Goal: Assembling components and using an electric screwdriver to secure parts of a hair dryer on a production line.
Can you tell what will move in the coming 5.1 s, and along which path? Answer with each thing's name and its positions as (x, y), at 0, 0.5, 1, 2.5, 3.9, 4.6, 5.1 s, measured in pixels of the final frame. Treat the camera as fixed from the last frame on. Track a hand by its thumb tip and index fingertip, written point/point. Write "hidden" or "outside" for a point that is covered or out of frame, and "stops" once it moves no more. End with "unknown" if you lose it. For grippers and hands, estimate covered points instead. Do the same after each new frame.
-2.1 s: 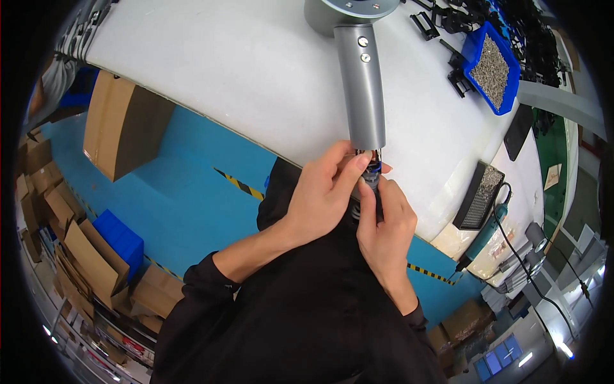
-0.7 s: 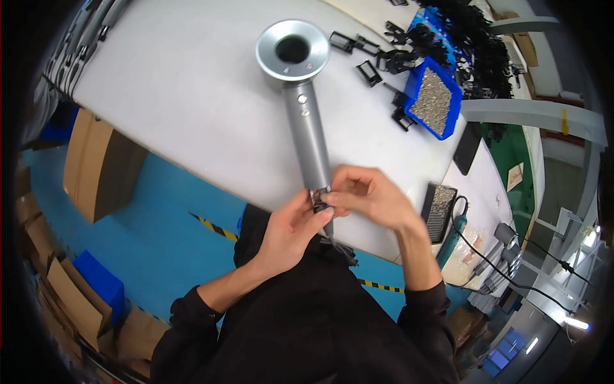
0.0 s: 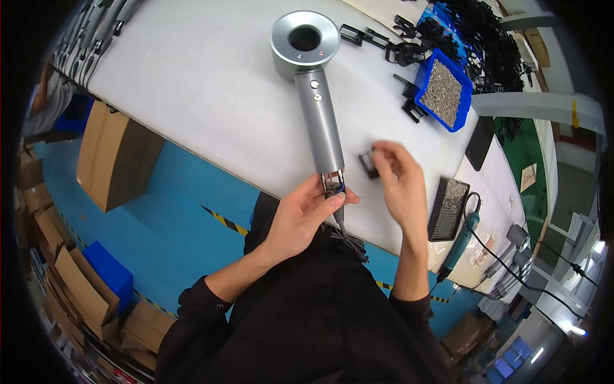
silver-grey hair dryer: (318, 108) (318, 106) (318, 104) (323, 103) (324, 100) (287, 125) (317, 115)
black plastic handle bracket: (369, 164) (381, 172) (340, 182) (351, 181) (335, 171) (322, 201) (343, 192)
left hand: (338, 195)/(344, 171) (341, 195)/(345, 169) (316, 171)/(343, 173) (322, 161)/(349, 171) (348, 169)/(346, 178) (311, 192)/(347, 193) (330, 187)/(348, 180)
right hand: (373, 158)/(376, 145) (372, 187)/(390, 175) (339, 196)/(357, 186) (344, 193)/(363, 183) (337, 188)/(349, 178) (314, 214)/(325, 199) (379, 186)/(371, 193)

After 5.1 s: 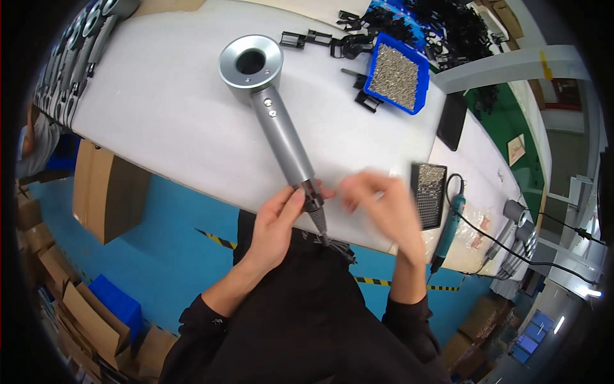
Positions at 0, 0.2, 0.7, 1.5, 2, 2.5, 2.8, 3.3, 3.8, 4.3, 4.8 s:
silver-grey hair dryer: (275, 123) (282, 124) (313, 119) (319, 119) (319, 118) (319, 116) (305, 118) (315, 121) (323, 124) (331, 126) (320, 120)
black plastic handle bracket: (311, 195) (313, 196) (335, 190) (339, 190) (337, 190) (337, 191) (327, 190) (332, 191) (337, 194) (340, 197) (332, 192)
teal electric screwdriver: (448, 231) (448, 231) (448, 231) (448, 231) (448, 231) (448, 231) (453, 225) (462, 268) (427, 256) (415, 252) (470, 281)
left hand: (296, 191)/(316, 182) (301, 188)/(321, 179) (325, 185)/(345, 181) (329, 188)/(347, 180) (327, 188)/(342, 179) (328, 184)/(342, 177) (318, 184)/(333, 179) (325, 185)/(340, 183) (330, 188)/(344, 189) (334, 190)/(346, 192) (328, 183)/(333, 186)
right hand: (343, 183)/(340, 192) (413, 78)/(416, 78) (407, 70)/(408, 71) (385, 158)/(385, 154) (345, 201)/(348, 192) (437, 223)/(433, 218) (443, 233)/(457, 230) (480, 270)/(489, 240) (418, 242)/(439, 217) (403, 244)/(422, 223) (485, 289)/(508, 252)

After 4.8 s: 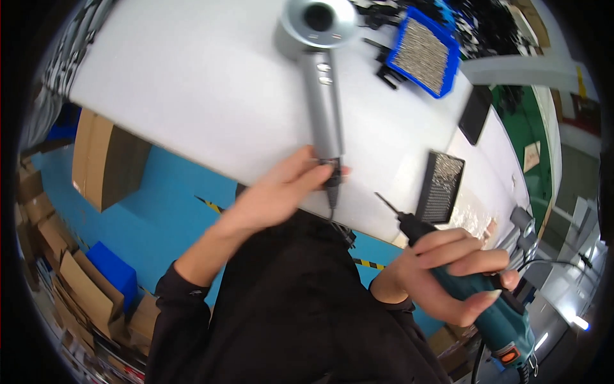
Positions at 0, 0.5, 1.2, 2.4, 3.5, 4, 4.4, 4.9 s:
silver-grey hair dryer: (323, 91) (287, 78) (279, 140) (302, 173) (309, 186) (300, 183) (308, 181) (312, 179)
black plastic handle bracket: (332, 172) (304, 167) (313, 198) (365, 210) (351, 230) (348, 220) (360, 225) (370, 218)
teal electric screwdriver: (472, 293) (504, 255) (511, 242) (473, 294) (503, 252) (505, 248) (505, 252) (475, 315)
left hand: (328, 162)/(334, 165) (282, 139)/(317, 127) (315, 173)/(316, 170) (360, 186)/(355, 186) (347, 201)/(351, 193) (340, 195)/(345, 185) (355, 196)/(355, 194) (365, 195)/(360, 191)
right hand: (487, 307)/(518, 270) (504, 234)/(504, 232) (507, 218)/(503, 218) (469, 297)/(482, 273) (505, 230)/(504, 229) (504, 222)/(500, 221) (505, 224)/(501, 223) (485, 328)/(496, 308)

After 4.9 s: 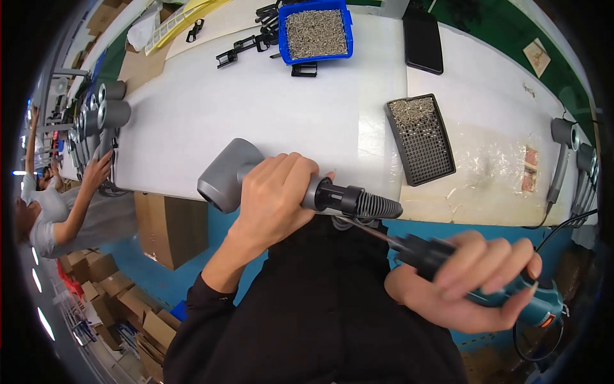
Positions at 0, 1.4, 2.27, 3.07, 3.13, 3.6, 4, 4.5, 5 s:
silver-grey hair dryer: (261, 180) (260, 179) (244, 227) (262, 202) (264, 201) (256, 206) (265, 205) (271, 205) (264, 204)
black plastic handle bracket: (338, 198) (341, 193) (312, 254) (340, 245) (342, 242) hidden hidden hidden hidden
teal electric screwdriver: (485, 283) (469, 258) (470, 182) stops
grey perforated filter sleeve: hidden hidden (369, 222) (374, 251) (373, 252) (341, 243) (351, 252) (350, 254) (346, 244)
left hand: (328, 178)/(308, 175) (330, 175)/(310, 174) (300, 236)/(288, 229) (312, 225)/(308, 219) (314, 225)/(311, 219) (311, 224)/(309, 219) (315, 228)/(315, 225) (319, 233)/(319, 229) (314, 221)/(314, 222)
right hand: (528, 301)/(535, 264) (506, 269)/(507, 229) (353, 220)/(381, 209) (350, 254)/(362, 229) (348, 255)/(362, 228) (326, 260)/(340, 213) (337, 260)/(359, 267) (336, 274)/(346, 254) (337, 256)/(351, 235)

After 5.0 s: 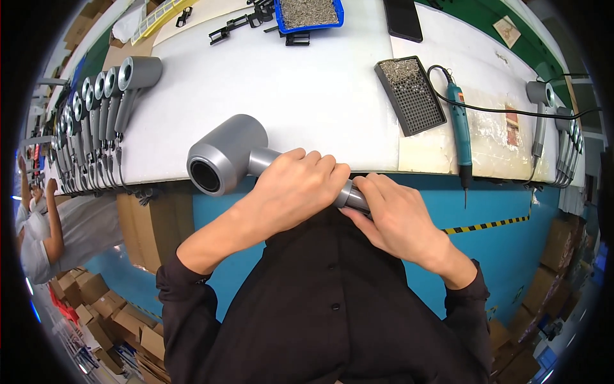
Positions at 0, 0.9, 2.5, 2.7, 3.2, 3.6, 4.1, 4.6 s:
silver-grey hair dryer: (267, 163) (344, 158) (537, 120) hidden hidden hidden hidden hidden
grey perforated filter sleeve: (356, 197) (420, 219) hidden hidden hidden hidden hidden hidden
silver-grey hair dryer: hidden hidden hidden (106, 115) (106, 115) (146, 119) (51, 240) (130, 136)
left hand: (319, 179)/(321, 177) (393, 191)/(405, 183) (371, 185)/(398, 169) (394, 179)/(412, 161) (231, 96)/(217, 91) (174, 127)/(155, 118) (182, 154)/(184, 133) (264, 112)/(272, 101)
right hand: (348, 211)/(360, 186) (417, 240)/(418, 216) (540, 143)/(549, 147) (550, 146)/(553, 145) (533, 190)/(538, 192) (528, 166)/(535, 165) (257, 206)/(243, 163) (367, 233)/(353, 216)

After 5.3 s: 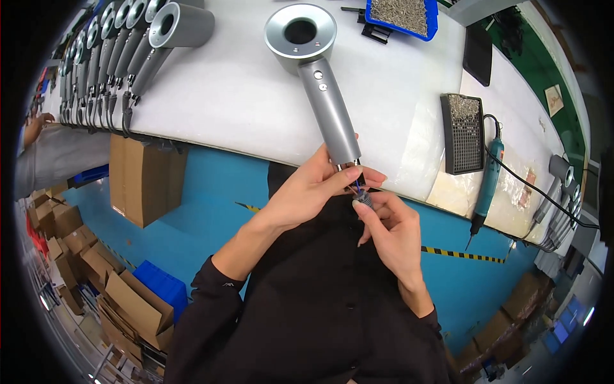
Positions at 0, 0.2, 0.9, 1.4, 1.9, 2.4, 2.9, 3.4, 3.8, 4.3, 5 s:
silver-grey hair dryer: (325, 101) (329, 98) (315, 97) (315, 88) (291, 88) (297, 87) (335, 52) (351, 71) (348, 70) (338, 73) (331, 68)
left hand: (358, 166)/(359, 139) (358, 166)/(359, 155) (355, 163)/(365, 153) (355, 160)/(366, 151) (363, 153)/(367, 150) (359, 152)/(371, 157) (365, 143)/(376, 148) (381, 166)/(383, 164) (375, 170)/(379, 157) (367, 179)/(374, 163) (387, 175)/(397, 159)
right hand: (358, 207)/(360, 203) (357, 208)/(356, 198) (357, 211)/(360, 201) (353, 196)/(363, 188) (365, 177)/(370, 175) (364, 177)/(369, 172) (364, 165)/(364, 174) (375, 180)/(376, 174) (367, 192)/(370, 181) (376, 165)/(379, 161) (389, 159)/(392, 155)

